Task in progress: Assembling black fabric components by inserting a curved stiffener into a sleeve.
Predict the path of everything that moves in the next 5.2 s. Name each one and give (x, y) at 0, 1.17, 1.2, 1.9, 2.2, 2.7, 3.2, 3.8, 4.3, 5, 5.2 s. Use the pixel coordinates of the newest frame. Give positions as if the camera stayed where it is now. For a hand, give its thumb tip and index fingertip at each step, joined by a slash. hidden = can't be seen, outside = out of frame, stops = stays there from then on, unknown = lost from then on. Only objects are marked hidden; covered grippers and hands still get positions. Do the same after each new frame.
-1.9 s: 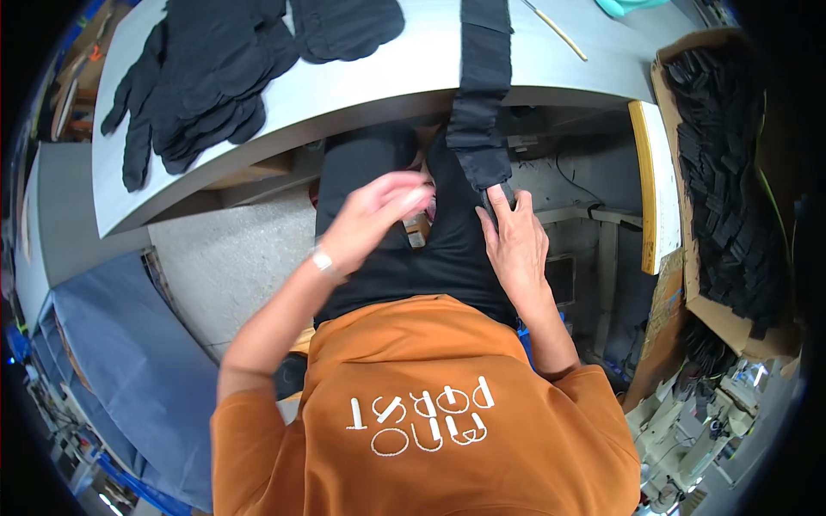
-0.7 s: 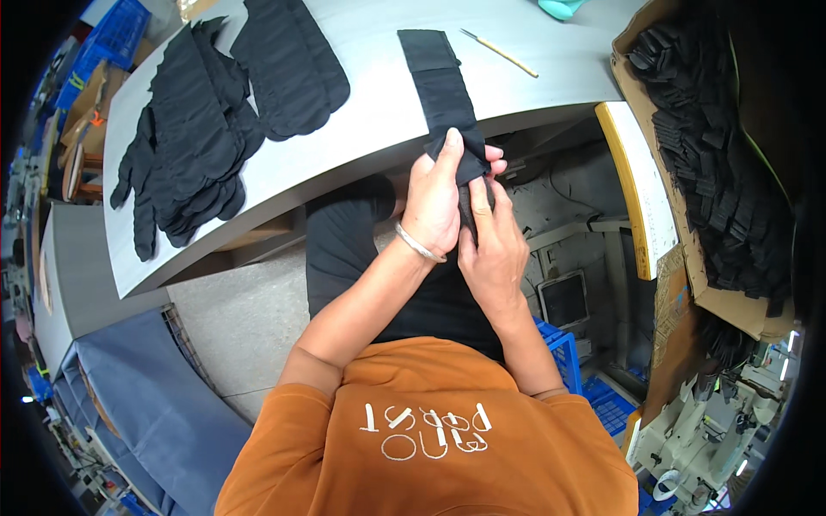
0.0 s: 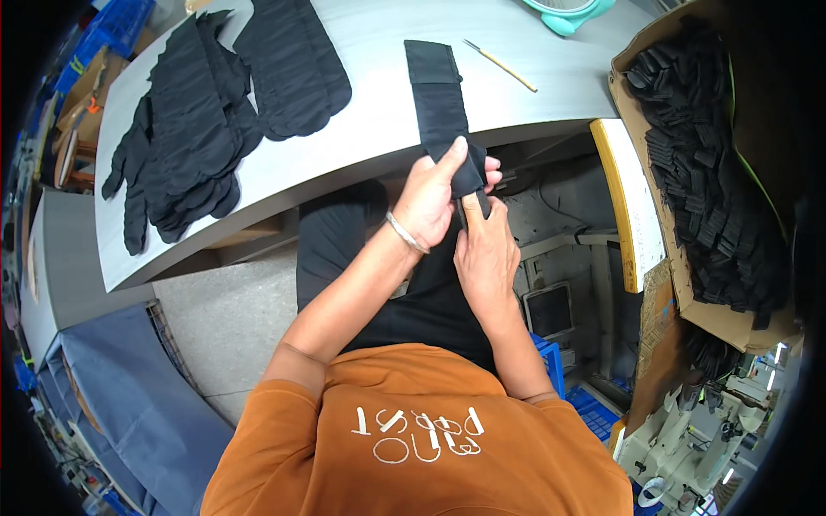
gray foam stiffener strip: (475, 206) (453, 238) (449, 236) (469, 252) (456, 236) (484, 261) (510, 285) hidden hidden hidden (486, 215)
left hand: (460, 137)/(486, 159) (441, 164)/(464, 171) (438, 168)/(462, 175) (467, 201)/(483, 217) (441, 174)/(472, 191) (473, 189)/(491, 203) (458, 179)/(477, 194) (456, 171)/(473, 187) (471, 180)/(492, 194) (478, 190)/(490, 207) (488, 155)/(504, 172)
right hand: (470, 230)/(470, 191) (451, 236)/(456, 215) (447, 242)/(453, 219) (464, 238)/(469, 226) (452, 236)/(458, 211) (471, 225)/(473, 204) (455, 217)/(459, 205) (453, 211)/(455, 202) (471, 218)/(472, 206) (465, 232)/(469, 224) (478, 189)/(485, 184)

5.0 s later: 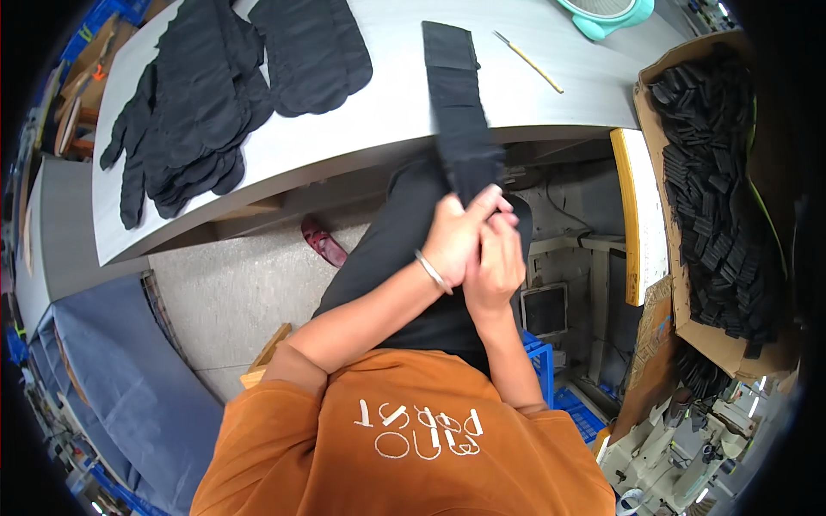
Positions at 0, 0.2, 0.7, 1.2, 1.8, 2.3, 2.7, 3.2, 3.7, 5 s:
black fabric sleeve: (460, 114) (480, 111) outside outside outside (445, 53) (449, 142) (425, 143) (434, 152) (429, 91)
gray foam stiffener strip: hidden (502, 216) (511, 35) (535, 56) (497, 205) (476, 138) (477, 205) (463, 210) (482, 272) (480, 316)
left hand: (495, 189)/(504, 208) (511, 155)/(524, 174) outside unknown
right hand: (477, 230)/(482, 223) (496, 188)/(504, 184) (500, 53)/outside outside (469, 96)/(482, 43) (482, 165)/(481, 105) (466, 221)/(470, 211) (457, 234)/(458, 201) (575, 63)/(589, 48) (458, 224)/(468, 183)

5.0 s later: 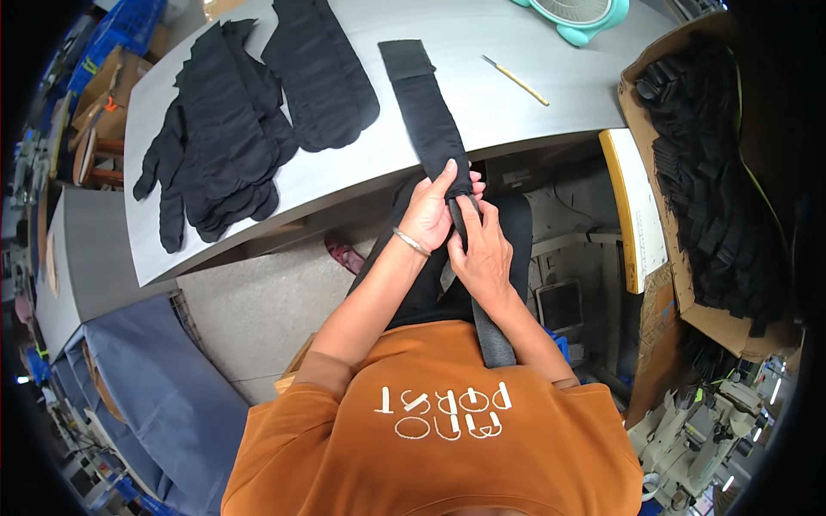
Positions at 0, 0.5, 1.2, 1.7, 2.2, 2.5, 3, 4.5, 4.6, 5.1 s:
black fabric sleeve: (426, 119) (415, 130) (415, 125) (430, 131) (430, 126) (426, 126) (430, 135) (423, 117) stops
gray foam stiffener strip: (485, 310) (494, 312) (484, 315) (495, 323) (487, 316) (497, 310) hidden (506, 261) (506, 260) (501, 256)
right hand: (461, 232)/(466, 196) (465, 222)/(472, 209) (464, 237)/(457, 204) (467, 241)/(461, 204) (465, 241)/(464, 212) (472, 223)/(462, 187) (461, 219)/(457, 201) (455, 201)/(451, 184) (457, 201)/(454, 186) (450, 202)/(451, 198)

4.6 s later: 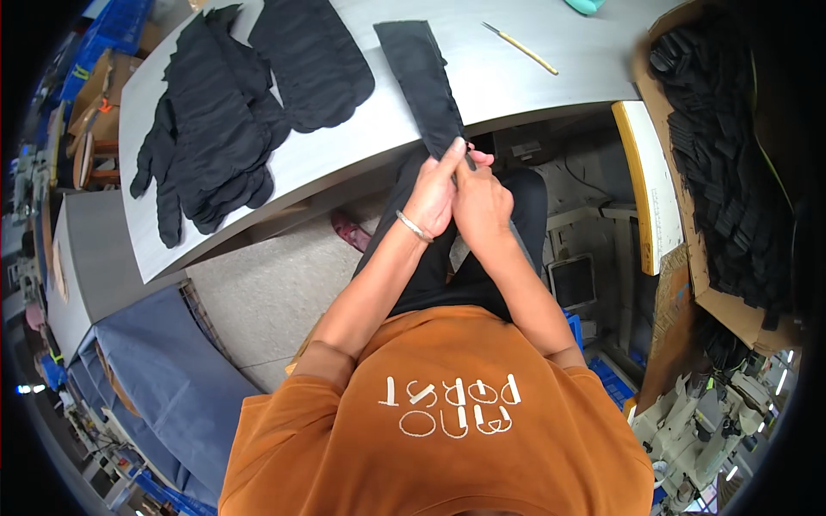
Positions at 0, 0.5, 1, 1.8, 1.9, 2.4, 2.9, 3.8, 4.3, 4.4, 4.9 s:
black fabric sleeve: (425, 90) (425, 95) (426, 98) (429, 111) (433, 120) (438, 125) (457, 129) (465, 126) (460, 143) (465, 144) (404, 112)
gray foam stiffener strip: (516, 239) (511, 234) hidden hidden hidden hidden (485, 261) (470, 255) (467, 272) (474, 266) (458, 224)
left hand: (459, 140)/(473, 151) (452, 135)/(466, 148) (454, 139)/(470, 151) (448, 141)/(466, 150) (447, 136)/(465, 145) (445, 136)/(460, 148) (477, 149)/(485, 158) (484, 154)/(503, 164) (475, 204)/(495, 213) (454, 184)/(494, 199) (437, 145)/(453, 143)
right hand: (463, 176)/(459, 161) (456, 178)/(457, 173) (465, 198)/(460, 172) (455, 184)/(456, 175) (467, 198)/(467, 190) (456, 215)/(461, 195) (447, 84)/(450, 96) (447, 51)/(454, 72) (434, 53)/(453, 69) (436, 52)/(453, 68) (483, 146)/(479, 166)

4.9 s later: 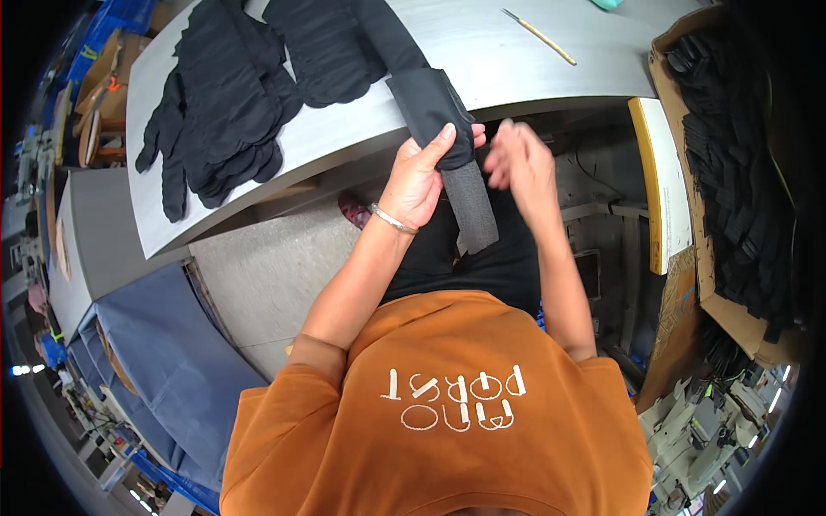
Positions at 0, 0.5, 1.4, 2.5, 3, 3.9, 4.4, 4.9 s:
black fabric sleeve: (421, 90) (447, 101) (461, 104) (461, 123) (463, 124) (464, 134) (458, 146) (442, 117)
gray foam stiffener strip: (470, 206) (480, 239) (471, 244) (460, 249) (464, 245) (464, 253) (454, 268) (468, 234)
left hand: (453, 125)/(469, 124) (444, 109)/(481, 122) (487, 159)/(497, 176) (461, 181)/(490, 203) (454, 144)/(493, 165) (465, 157)/(497, 180) (482, 215)/(486, 230) (449, 163)/(492, 182)
right hand: (499, 129)/(494, 150) (480, 210)/(487, 233) (438, 28)/(455, 44) (439, 24)/(460, 40) (441, 25)/(458, 38) (442, 23)/(463, 38) (444, 24)/(455, 36) (510, 112)/(500, 125)

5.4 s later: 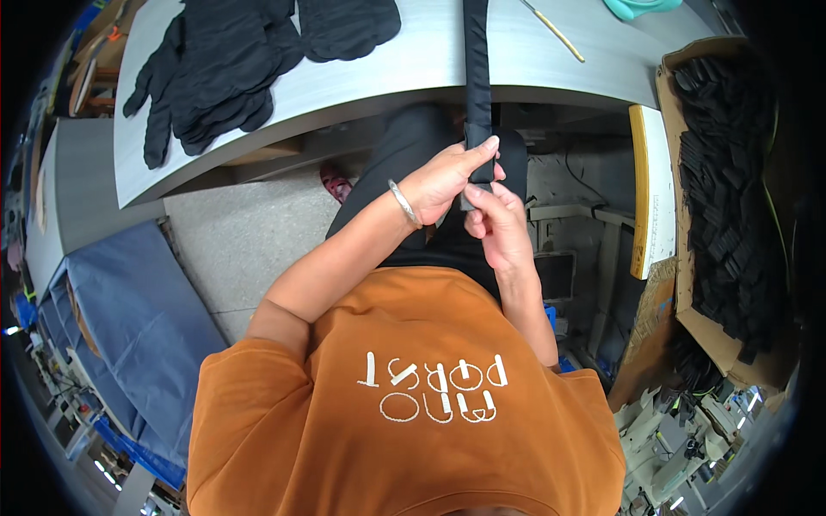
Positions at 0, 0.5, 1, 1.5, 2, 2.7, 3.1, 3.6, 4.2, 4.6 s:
black fabric sleeve: (478, 84) (440, 70) (459, 66) (455, 79) (442, 84) (445, 83) (436, 83) (455, 82) (437, 63) (444, 53)
gray foam stiffener strip: (472, 197) (459, 183) (450, 170) (454, 177) (425, 172) (424, 175) hidden hidden hidden hidden
left hand: (493, 139)/(500, 164) (469, 134)/(478, 139) (480, 122)/(483, 132) (445, 106)/(483, 132) (465, 223)/(479, 227) (381, 188)/(377, 192) (431, 170)/(439, 167) (452, 172)/(456, 171) (443, 167)/(448, 163) (439, 159)/(454, 159)
right hand: (476, 185)/(468, 198) (495, 164)/(487, 171) outside/(457, 10) outside/(460, 13) outside/(456, 7) outside/(465, 5) outside/(462, 11) (459, 4)/(480, 6) (410, 27)/(421, 4) outside

